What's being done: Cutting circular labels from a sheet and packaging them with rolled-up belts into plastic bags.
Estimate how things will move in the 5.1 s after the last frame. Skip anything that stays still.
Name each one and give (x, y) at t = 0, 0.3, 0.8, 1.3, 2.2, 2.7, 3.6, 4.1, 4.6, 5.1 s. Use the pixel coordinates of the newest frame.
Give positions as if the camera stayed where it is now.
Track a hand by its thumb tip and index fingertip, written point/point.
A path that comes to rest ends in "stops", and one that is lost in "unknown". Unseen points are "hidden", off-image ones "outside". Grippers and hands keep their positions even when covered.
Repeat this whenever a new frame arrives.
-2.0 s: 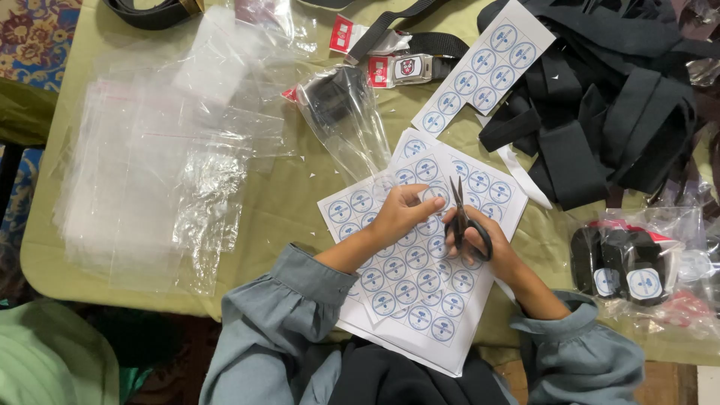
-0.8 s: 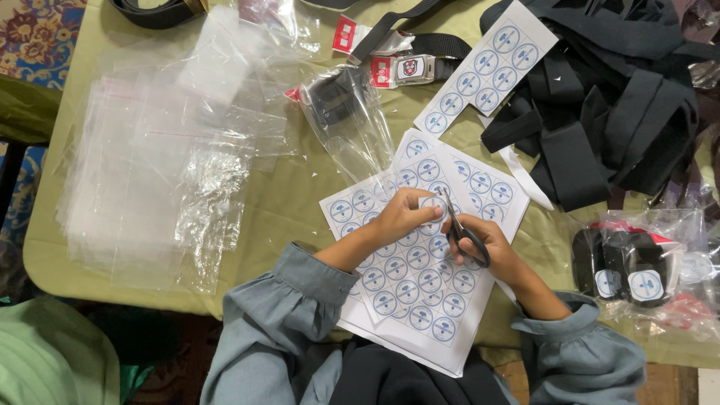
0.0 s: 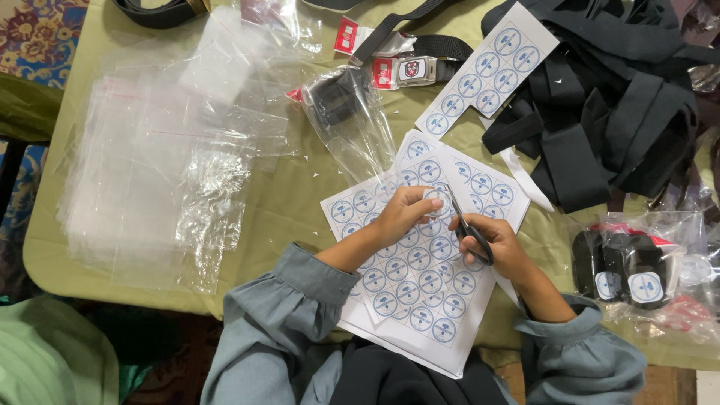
single round blue label: (436, 202) (443, 194) (436, 186) (435, 186) (442, 191) (443, 193) (442, 192) (441, 191) (438, 188) (436, 186)
left hand: (440, 201)/(432, 216) (437, 194)/(436, 203) (428, 182)/(432, 181) (430, 187)/(431, 185) (439, 192)/(437, 186) (441, 194)/(438, 188) (440, 194)/(436, 188) (440, 193)/(437, 188) (434, 189)/(434, 184) (427, 183)/(428, 180)

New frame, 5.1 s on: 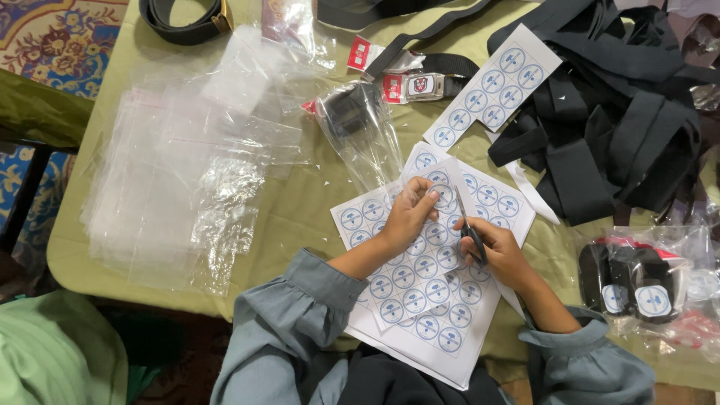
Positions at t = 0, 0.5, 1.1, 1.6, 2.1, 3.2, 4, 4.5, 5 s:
black-handled scissors: (468, 228) (475, 230) (470, 236) (470, 234) (468, 233) (468, 230) (471, 230) (478, 231) (539, 192)
single round blue label: (443, 196) (449, 207) (445, 211) (443, 209) (441, 207) (437, 199) (438, 196) (442, 195) (445, 195)
left hand: (434, 193)/(436, 190) (453, 205)/(454, 200) (446, 200)/(444, 206) (444, 198)/(442, 204) (443, 196)/(441, 202) (442, 197)/(437, 191) (441, 195)/(440, 193) (444, 192)/(447, 207) (437, 197)/(438, 216)
right hand: (462, 239)/(457, 228) (476, 241)/(457, 230) (465, 248)/(456, 232) (464, 246)/(455, 231) (464, 245)/(456, 231) (463, 241)/(456, 229) (462, 240)/(456, 229) (474, 241)/(456, 227) (520, 207)/(543, 197)

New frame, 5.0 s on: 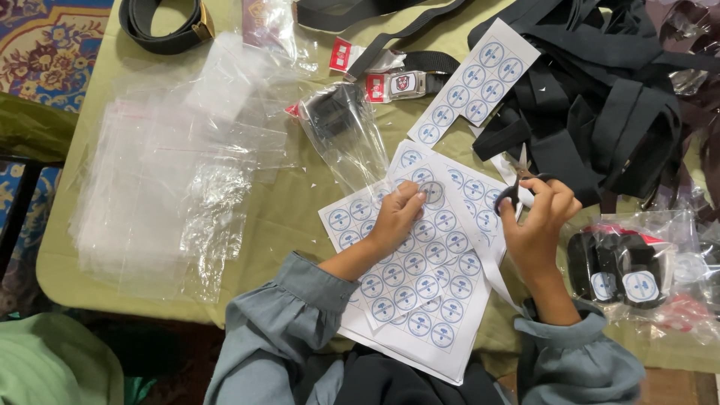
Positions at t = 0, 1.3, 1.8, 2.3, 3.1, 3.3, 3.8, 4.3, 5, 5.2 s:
black-handled scissors: (519, 185) (475, 193) stops
single round blue label: (430, 192) (454, 214) (442, 253) (417, 223) (387, 186) (381, 179) (382, 157) (365, 161) (386, 190) (397, 183)
clear plastic bag: (344, 138) (344, 138) (340, 138) (344, 134) (346, 138) (349, 145) (350, 141) (385, 172) (413, 190) (429, 198)
rolled black belt: (331, 114) (331, 114) (331, 114) (331, 114) (331, 114) (331, 114) (331, 114) (357, 145) (387, 168) (399, 153)
left hand: (422, 195)/(424, 213) (449, 223)/(456, 222) (395, 234)/(372, 203) (400, 198)/(372, 182) (409, 150)/(428, 136) (440, 172)/(453, 163) (395, 183)/(404, 177) (462, 208)/(466, 216) (510, 246)/(517, 220) (388, 170)/(396, 141)
right hand: (504, 200)/(525, 189) (471, 238)/(463, 221) (455, 260)/(442, 255) (399, 218)/(390, 209) (415, 209)/(404, 206) (419, 219)/(407, 221) (413, 193)/(409, 197) (375, 185)/(365, 157) (386, 182)/(392, 186) (402, 185)/(400, 181)

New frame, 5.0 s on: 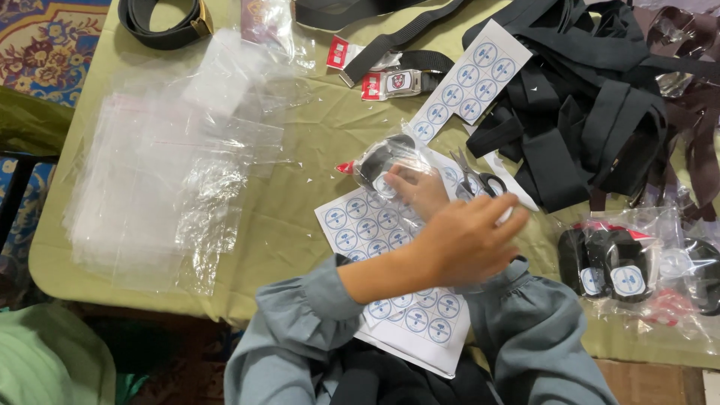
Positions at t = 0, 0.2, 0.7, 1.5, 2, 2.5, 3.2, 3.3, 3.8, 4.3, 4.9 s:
single round blue label: (385, 186) (395, 179) (388, 181) (381, 186) (381, 192) (408, 206) (411, 191) (416, 185) (452, 143) (459, 162) (460, 153)
clear plastic bag: (411, 186) (426, 194) (422, 193) (419, 187) (430, 164) (408, 178) (400, 144) (401, 140) (444, 116) (454, 130) (453, 119)
rolled black belt: (386, 163) (397, 149) (386, 165) (390, 175) (380, 175) (393, 200) (394, 180) (399, 167) (435, 127) (439, 144) (442, 136)
left hand: (506, 237)/(513, 211) (387, 165)/(395, 136) (364, 191)/(366, 162) (367, 208)/(373, 179) (376, 221)/(374, 201) (397, 225)/(397, 192) (362, 166)/(358, 162) (366, 163)/(361, 159) (393, 98)/(366, 57) (398, 107)/(394, 96) (392, 109)/(389, 109)
right hand: (384, 178)/(390, 183) (400, 181)/(398, 176) (388, 190)/(391, 171) (413, 184)/(395, 183) (558, 172)/(551, 164) (442, 198)/(432, 182) (450, 168)/(459, 160) (458, 163)/(464, 152) (519, 111)/(523, 94) (528, 122)/(540, 93) (534, 115)/(541, 113)

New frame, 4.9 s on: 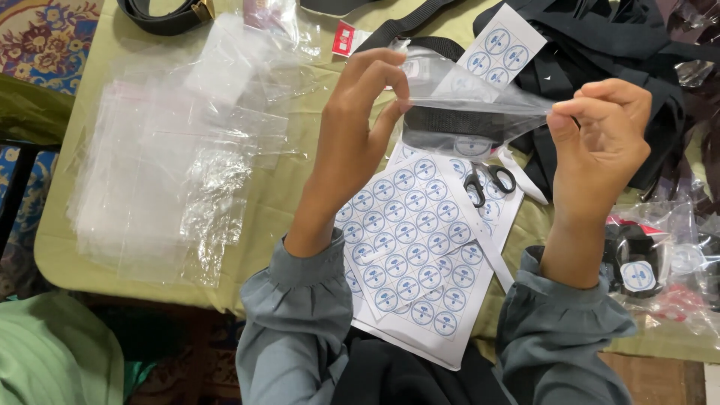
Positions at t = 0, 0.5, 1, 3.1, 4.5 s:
single round blue label: (472, 146) (520, 187) (538, 172) hidden hidden
clear plastic bag: (467, 110) (503, 151) (537, 137) hidden hidden
rolled black belt: (453, 128) (493, 169) (514, 154) hidden hidden
black belt with silver buckle and red tag: (436, 51) (436, 51) (436, 51) (436, 51) (361, 67)
left hand: (402, 100)/(400, 100) (433, 126)/(454, 110) (475, 175)/(486, 127) (285, 108)/(252, 97) (166, 56)/(140, 54)
right hand: (552, 107)/(559, 105) (618, 125)/(624, 121) (630, 166)/(640, 86) (633, 34)/outside (476, 109)/(499, 84)

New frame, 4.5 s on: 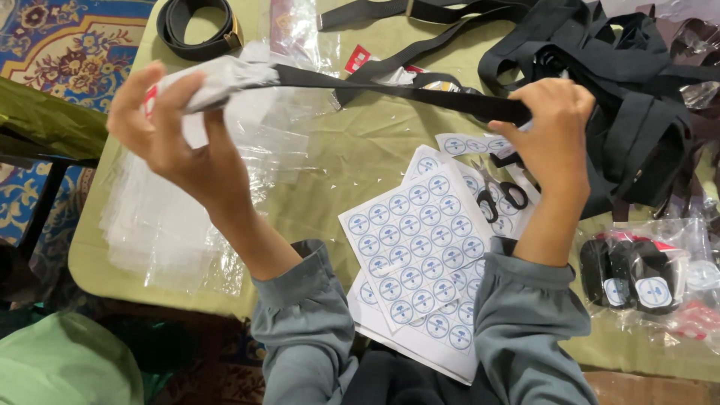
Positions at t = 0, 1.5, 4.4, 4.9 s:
black belt with silver buckle and red tag: (382, 89) (333, 203) (405, 228) (417, 253)
left hand: (218, 80)/(199, 78) (119, 147)/(129, 133) (101, 181)/(122, 191) (142, 221)/(161, 200)
right hand: (489, 126)/(510, 104) (489, 166)/(471, 103) unknown

